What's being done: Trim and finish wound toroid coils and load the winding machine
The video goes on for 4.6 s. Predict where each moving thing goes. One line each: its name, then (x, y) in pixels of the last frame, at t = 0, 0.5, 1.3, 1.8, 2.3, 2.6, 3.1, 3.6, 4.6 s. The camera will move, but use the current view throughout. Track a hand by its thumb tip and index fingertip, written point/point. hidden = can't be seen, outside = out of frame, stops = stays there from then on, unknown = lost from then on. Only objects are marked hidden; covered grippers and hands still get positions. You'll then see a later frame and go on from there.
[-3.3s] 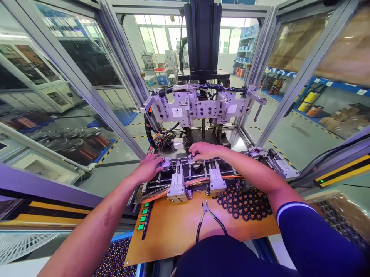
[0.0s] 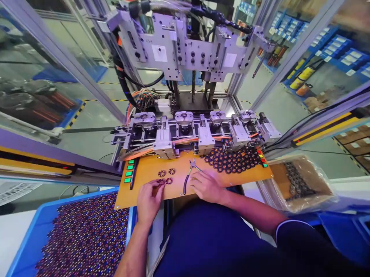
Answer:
bare black ring core: hidden (219, 162) (186, 178) (148, 116) (141, 116) (140, 114) (141, 115) stops
left hand: (164, 185)/(160, 182) (160, 191)/(147, 184) (186, 182)/(184, 172) (155, 177)/(145, 167) (159, 177)/(151, 168) (159, 177)/(151, 168) (157, 176)/(150, 167) (147, 123)/(146, 115) (182, 167)/(185, 158)
right hand: (191, 185)/(189, 185) (215, 170)/(214, 170) (190, 182)/(188, 180) (150, 119)/(150, 123) (142, 115)/(143, 120) (144, 115)/(144, 119) (152, 121)/(142, 120) (200, 126)/(187, 107) (211, 174)/(208, 174)

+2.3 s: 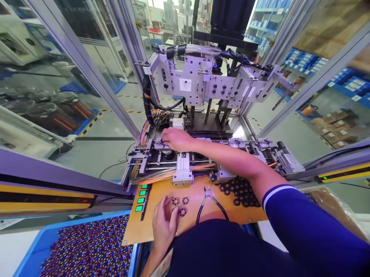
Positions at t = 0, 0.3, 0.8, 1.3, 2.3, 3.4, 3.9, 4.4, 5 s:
bare black ring core: hidden hidden hidden hidden (231, 210) (202, 138) (203, 139) stops
left hand: (175, 207)/(167, 195) (175, 207)/(167, 195) (174, 206)/(167, 195) (172, 151)/(169, 142) (210, 209)/(211, 196) (172, 210)/(158, 199) (173, 210)/(162, 198) (173, 209)/(163, 199) (170, 211)/(160, 200)
right hand: (165, 141)/(166, 145) (167, 141)/(166, 144) (174, 147)/(164, 146) (239, 172)/(232, 158) (235, 213)/(231, 211) (204, 139)/(201, 142) (203, 141)/(203, 145) (208, 144)/(205, 147) (256, 192)/(252, 186)

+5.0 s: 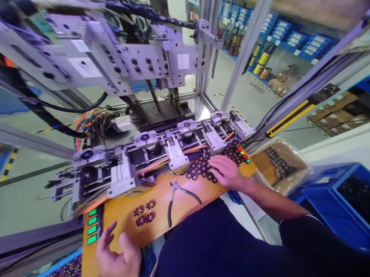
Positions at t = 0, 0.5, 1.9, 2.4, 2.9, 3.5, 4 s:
bare black ring core: (212, 168) (215, 178) (186, 123) stops
bare black ring core: hidden hidden hidden hidden hidden (195, 176) (186, 193)
left hand: (125, 229)/(110, 223) (157, 216)/(157, 204) unknown
right hand: (212, 171)/(207, 166) (214, 186)/(211, 187) (188, 124)/(186, 127) (190, 123)/(184, 126) (198, 129)/(185, 129) (196, 183)/(193, 181) (189, 195)/(187, 194)

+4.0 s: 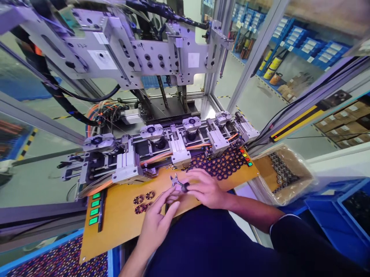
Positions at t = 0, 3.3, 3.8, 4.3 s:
wound toroid coil: (140, 209) (128, 231) (102, 250) (128, 237)
bare black ring core: (184, 187) (224, 115) stops
left hand: (176, 201)/(176, 190) (138, 221)/(121, 214) (100, 251)/(93, 239) (137, 230)/(105, 233)
right hand: (188, 190)/(186, 189) (249, 162)/(250, 162) (247, 156)/(248, 159) (251, 157)/(249, 167)

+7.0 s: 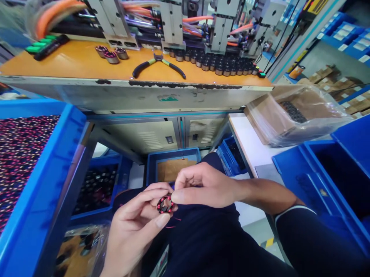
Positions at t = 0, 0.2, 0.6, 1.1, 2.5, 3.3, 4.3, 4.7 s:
wound toroid coil: (166, 205) (167, 209) (178, 214) (176, 209) (174, 216) (180, 197) (180, 214) (169, 227)
left hand: (168, 211)/(163, 195) (171, 213)/(168, 197) (176, 220)/(176, 200) (175, 215)/(172, 199) (177, 232)/(179, 206) (185, 213)/(177, 182) (180, 219)/(186, 206) outside/(139, 252)
right hand: (167, 207)/(179, 199) (176, 189)/(186, 186) (165, 203)/(174, 201) (180, 202)/(184, 200) (184, 220)/(182, 209) (189, 196)/(190, 201) (192, 217)/(189, 220) (187, 215)/(184, 221)

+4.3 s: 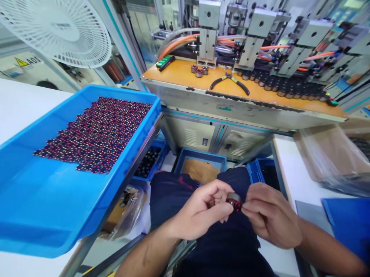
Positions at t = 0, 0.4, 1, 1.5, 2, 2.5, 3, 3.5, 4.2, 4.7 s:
wound toroid coil: (234, 202) (233, 206) (230, 201) (227, 193) (237, 193) (232, 184) (227, 178) (234, 175) (230, 178) (233, 181)
left hand: (235, 206)/(235, 200) (222, 243)/(210, 212) (229, 244)/(217, 220) (225, 205)/(224, 197) (225, 185)/(234, 192) (227, 189)/(214, 188) (231, 188)/(220, 178) (211, 174)/(209, 161) (224, 186)/(227, 177) (225, 187)/(234, 182)
right hand: (247, 208)/(244, 209) (245, 205)/(242, 208) (247, 197)/(244, 200) (246, 198)/(241, 200) (250, 189)/(248, 194) (245, 179)/(246, 188) (232, 191)/(228, 185) (236, 178)/(237, 169) (240, 181)/(236, 186) (245, 193)/(240, 185)

